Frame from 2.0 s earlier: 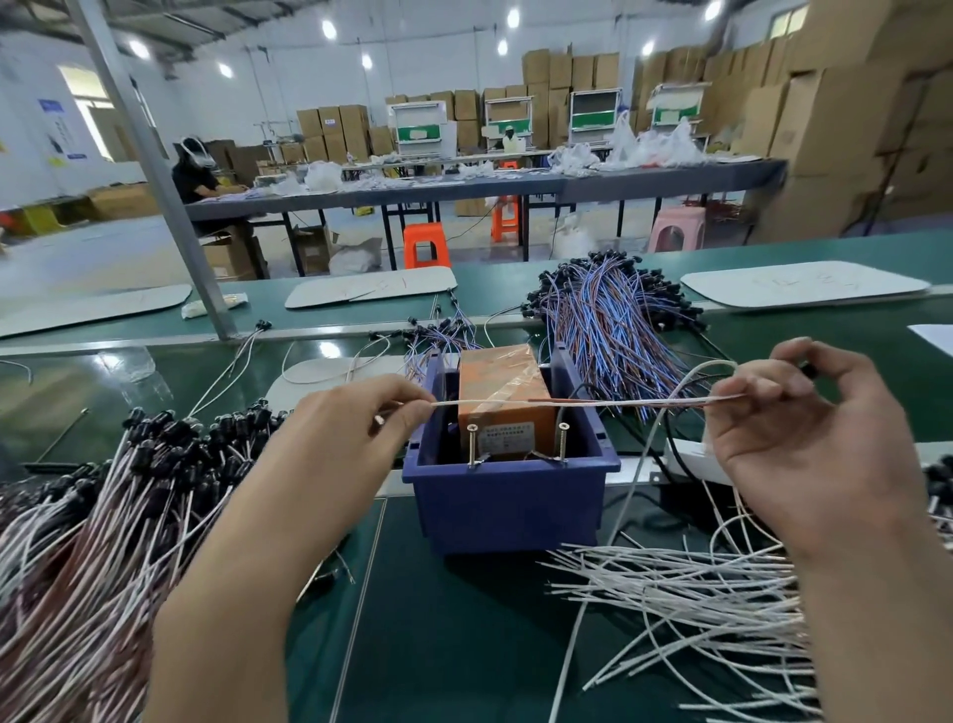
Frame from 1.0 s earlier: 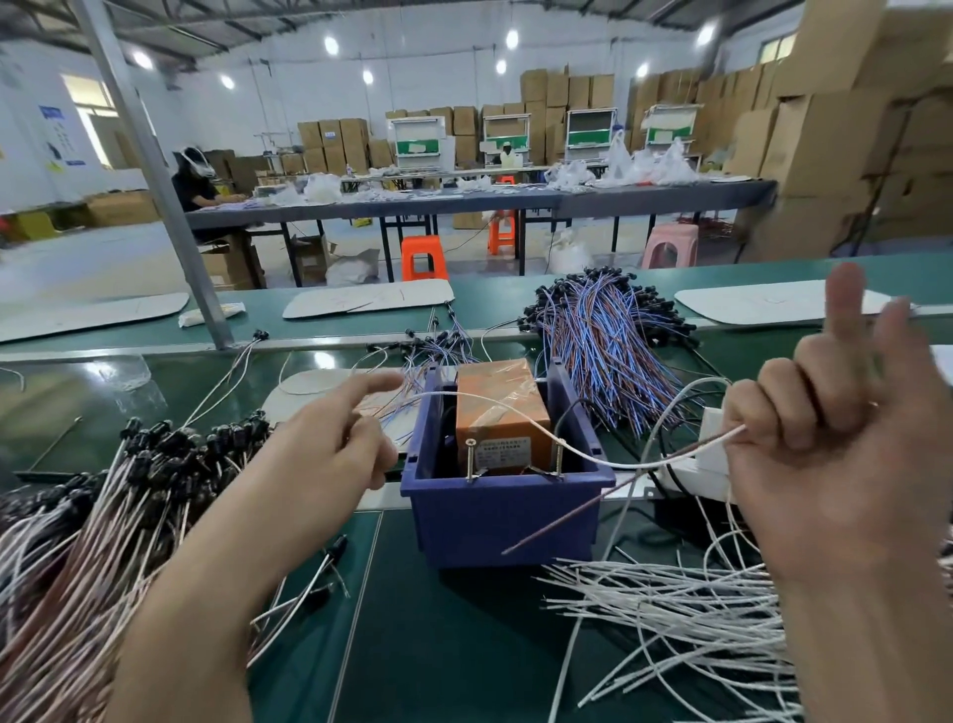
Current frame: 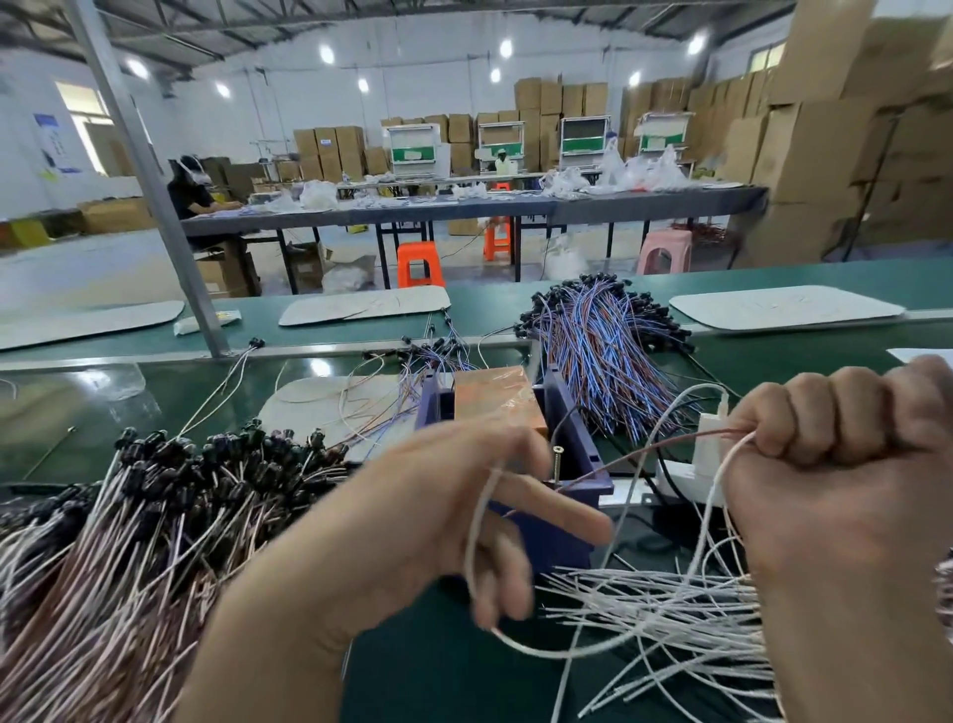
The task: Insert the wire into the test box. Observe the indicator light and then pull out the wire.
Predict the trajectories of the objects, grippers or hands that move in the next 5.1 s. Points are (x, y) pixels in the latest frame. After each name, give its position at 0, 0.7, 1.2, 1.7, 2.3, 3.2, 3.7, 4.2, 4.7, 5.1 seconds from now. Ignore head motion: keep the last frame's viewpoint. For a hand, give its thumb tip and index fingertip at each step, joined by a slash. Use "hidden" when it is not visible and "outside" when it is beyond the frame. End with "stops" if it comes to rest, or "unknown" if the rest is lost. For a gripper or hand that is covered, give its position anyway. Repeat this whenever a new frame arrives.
white and brown wire with black indicator lamp: (603, 546) (581, 717) (584, 523) (578, 520) (577, 531) (572, 539) (571, 544) stops

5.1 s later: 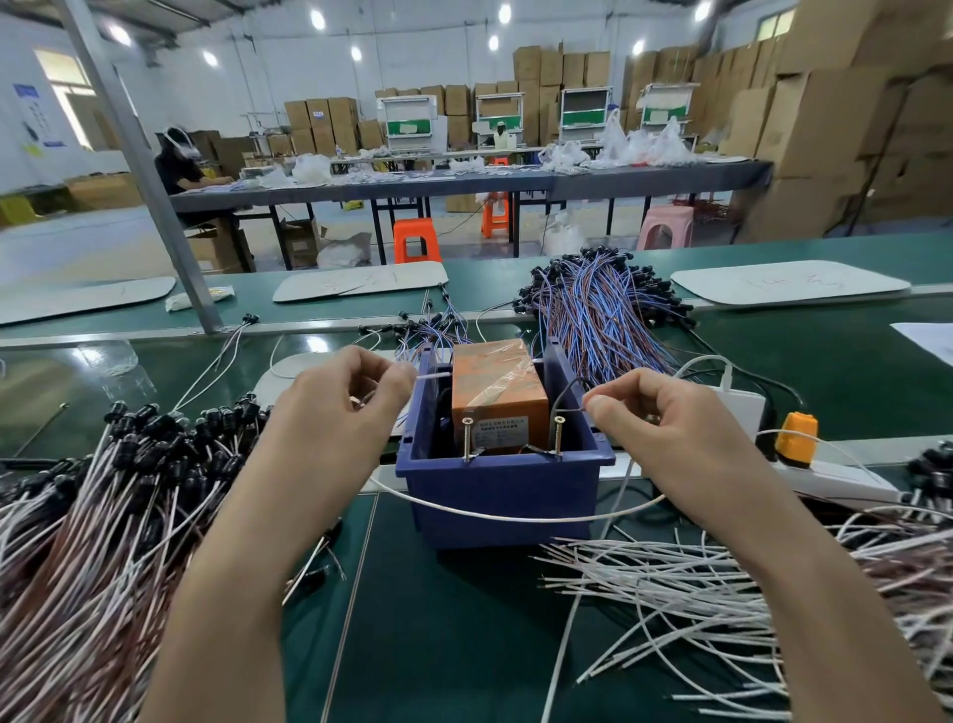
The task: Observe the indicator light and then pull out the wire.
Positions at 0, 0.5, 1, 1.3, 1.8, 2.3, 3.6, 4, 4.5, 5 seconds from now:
white and brown wire with black indicator lamp: (573, 520) (591, 539) (718, 465) (772, 495) (908, 495) hidden hidden hidden hidden hidden
white and brown wire with black indicator lamp: hidden hidden hidden hidden hidden hidden (614, 414) (541, 432) (503, 458) (521, 421)
left hand: (405, 356)/(400, 390) (391, 306)/(397, 280) (721, 465)/(723, 476) (757, 507)/(748, 509) (918, 456)/(891, 430) (333, 397)/(338, 433) (621, 426)/(658, 394) (491, 426)/(498, 442) (489, 386)/(489, 391) (354, 266)/(384, 270)
right hand: (591, 397)/(586, 413) (675, 306)/(618, 304) (922, 285)/(911, 293) outside outside (615, 349)/(602, 304) (619, 298)/(559, 317) (731, 311)/(735, 296) (480, 399)/(456, 397) (504, 374)/(486, 375)

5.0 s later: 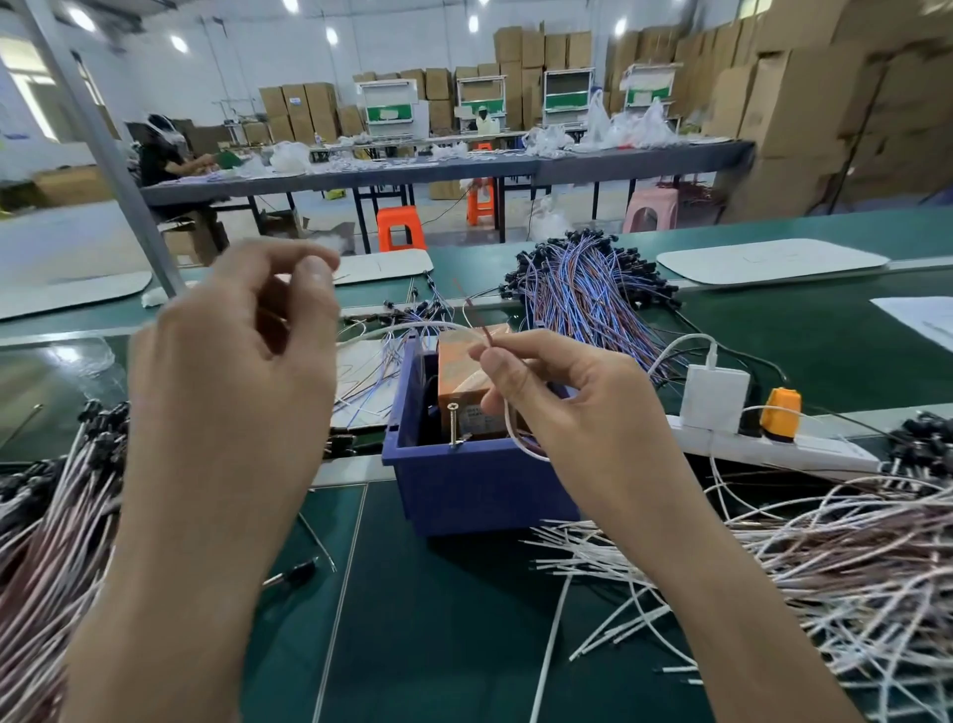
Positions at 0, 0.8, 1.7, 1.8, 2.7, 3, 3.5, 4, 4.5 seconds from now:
white and brown wire with black indicator lamp: (503, 402) (363, 402) (517, 441) (524, 445) (547, 477) stops
left hand: (322, 245)/(355, 250) (219, 281)/(214, 272) unknown
right hand: (486, 356)/(468, 358) (413, 434)/(395, 419) (597, 304)/(543, 345) (597, 308)/(555, 354) (587, 348)/(602, 387) (591, 354)/(609, 391) (588, 359)/(608, 396) stops

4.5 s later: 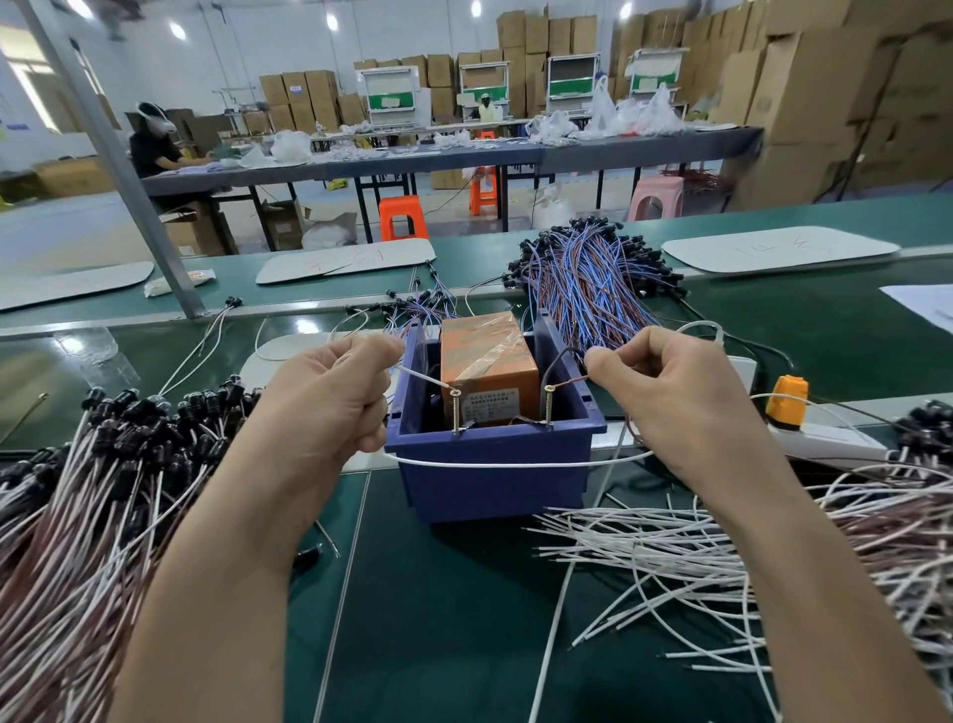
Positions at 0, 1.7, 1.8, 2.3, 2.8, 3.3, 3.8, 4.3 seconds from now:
white and brown wire with black indicator lamp: (551, 465) (571, 491) (640, 429) (715, 458) (859, 491) hidden hidden hidden
white and brown wire with black indicator lamp: (256, 574) (256, 574) (256, 574) (256, 574) (256, 574) (256, 574) (256, 574) (278, 570)
left hand: (403, 345)/(360, 364) (565, 305)/(579, 306) (659, 380)/(667, 413) (709, 462)/(695, 477) (866, 512)/(874, 496) (481, 345)/(468, 346) (312, 453)/(313, 468) (326, 518)/(303, 536)
right hand: (589, 347)/(609, 386) (645, 234)/(577, 268) (692, 211)/(619, 248) outside/(929, 273) outside/(948, 220) (632, 293)/(594, 291) (504, 354)/(476, 341) (513, 352)/(480, 336)

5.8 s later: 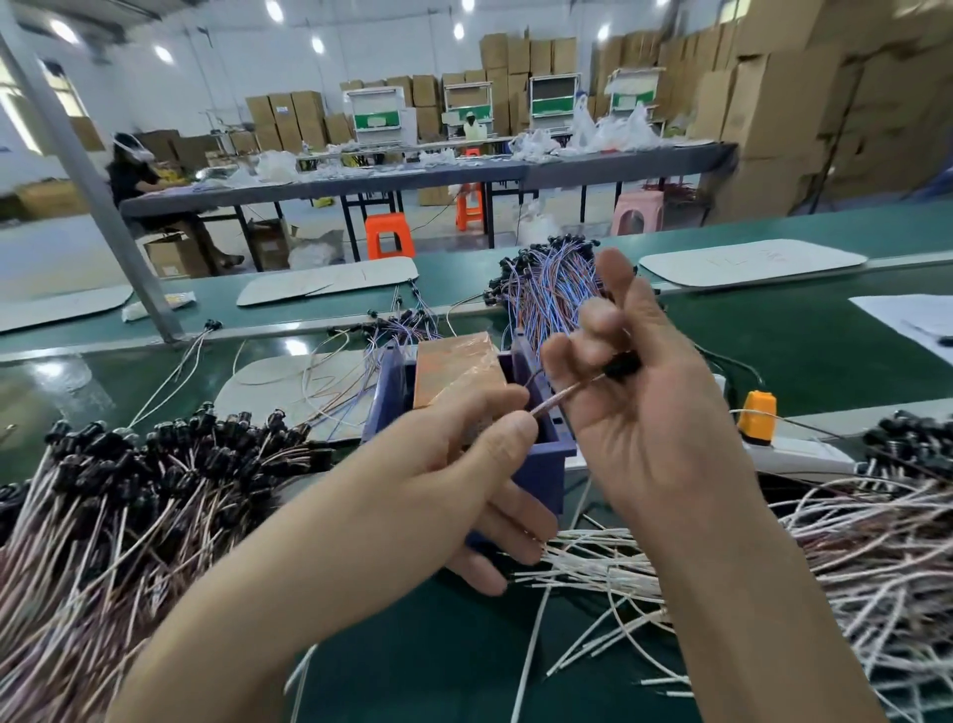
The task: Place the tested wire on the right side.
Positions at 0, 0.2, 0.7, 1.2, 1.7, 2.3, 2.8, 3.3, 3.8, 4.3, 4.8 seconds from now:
white and brown wire with black indicator lamp: (539, 408) (495, 410) (435, 451) (428, 425) (392, 423) (478, 464) (493, 466) (508, 491) (511, 492) (509, 497) (515, 506)
left hand: (536, 418)/(558, 396) (473, 386)/(513, 408) (361, 330)/(388, 299) (407, 325)/(405, 268) (217, 305)/(260, 286) (266, 323)/(293, 322) (316, 316)/(327, 368) (358, 335)/(322, 399) (370, 366)/(350, 395) (353, 347)/(359, 369) (370, 351)/(372, 352)
right hand: (625, 281)/(587, 262) (658, 273)/(649, 261) (498, 390)/(459, 354) (428, 385)/(404, 393) (430, 434)/(437, 461) (559, 338)/(535, 341) (559, 340)/(566, 379) (549, 350)/(575, 388) (543, 358)/(566, 396) stops

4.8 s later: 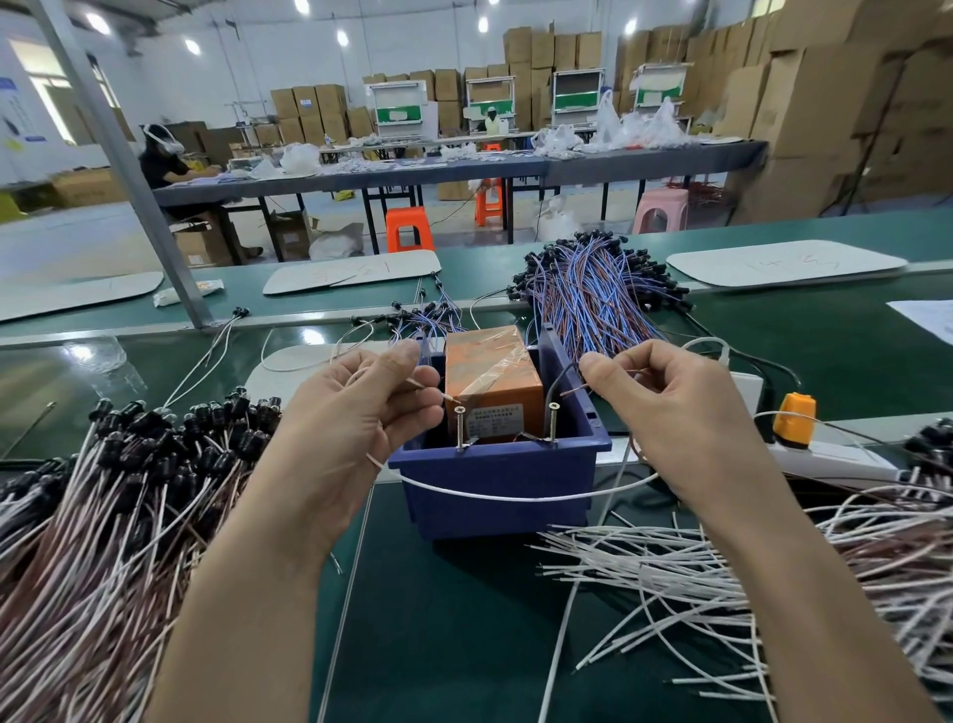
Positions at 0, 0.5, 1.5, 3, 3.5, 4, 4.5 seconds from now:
white and brown wire with black indicator lamp: (551, 498) (551, 502) (546, 505) (550, 507) (554, 497) (900, 509) outside
left hand: (413, 337)/(411, 340) (416, 339)/(410, 343) (414, 341)/(406, 344) (416, 346)/(414, 358) (375, 331)/(375, 346) (948, 526)/(930, 506) outside/(940, 525)
right hand: (588, 351)/(606, 391) (584, 356)/(598, 397) (579, 359)/(596, 402) (582, 359)/(588, 391) (615, 324)/(607, 341) outside outside

